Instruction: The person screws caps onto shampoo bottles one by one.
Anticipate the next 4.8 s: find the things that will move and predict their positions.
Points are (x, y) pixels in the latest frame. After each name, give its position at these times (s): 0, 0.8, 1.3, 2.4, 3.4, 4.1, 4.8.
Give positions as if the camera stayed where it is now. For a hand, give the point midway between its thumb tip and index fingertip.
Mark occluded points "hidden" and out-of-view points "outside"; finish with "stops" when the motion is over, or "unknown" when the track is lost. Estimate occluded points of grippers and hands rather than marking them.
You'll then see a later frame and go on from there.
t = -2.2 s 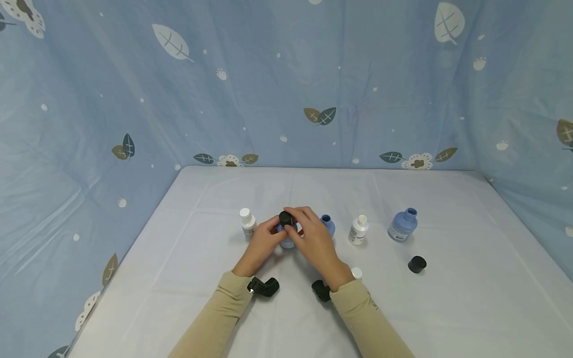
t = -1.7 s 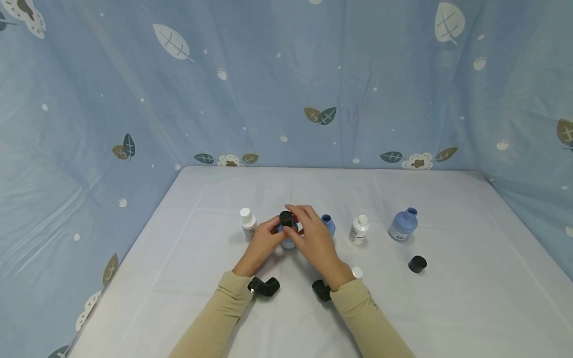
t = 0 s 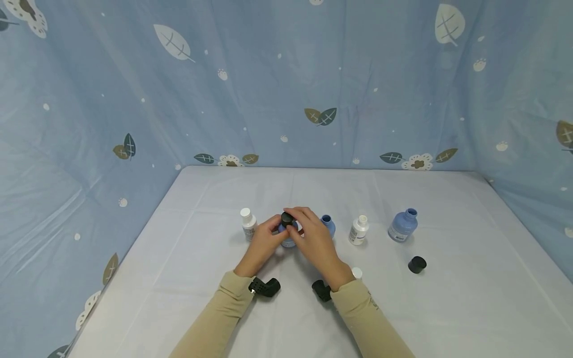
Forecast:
black bottle cap: hidden hidden (332, 269) (332, 269) (332, 267) (339, 255) (344, 236)
left hand: (290, 228) (289, 216) (293, 208) (323, 223) (325, 226) stops
right hand: (284, 219) (285, 214) (310, 201) (337, 250) (328, 269) (339, 253) (344, 235)

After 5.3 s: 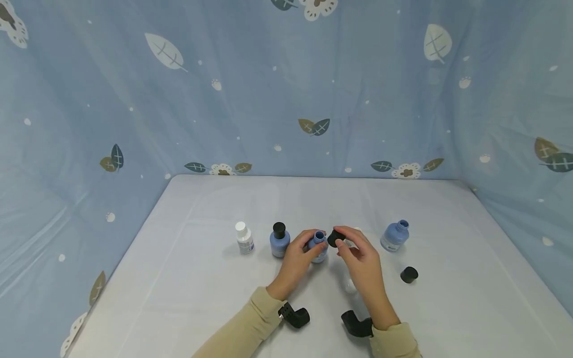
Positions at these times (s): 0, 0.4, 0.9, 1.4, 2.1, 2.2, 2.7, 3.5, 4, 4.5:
black bottle cap: (336, 238) (323, 236) stops
right hand: (335, 237) (321, 237) (324, 239) (324, 241) (324, 240) (323, 240) (325, 240) (323, 240) (324, 239) (329, 238)

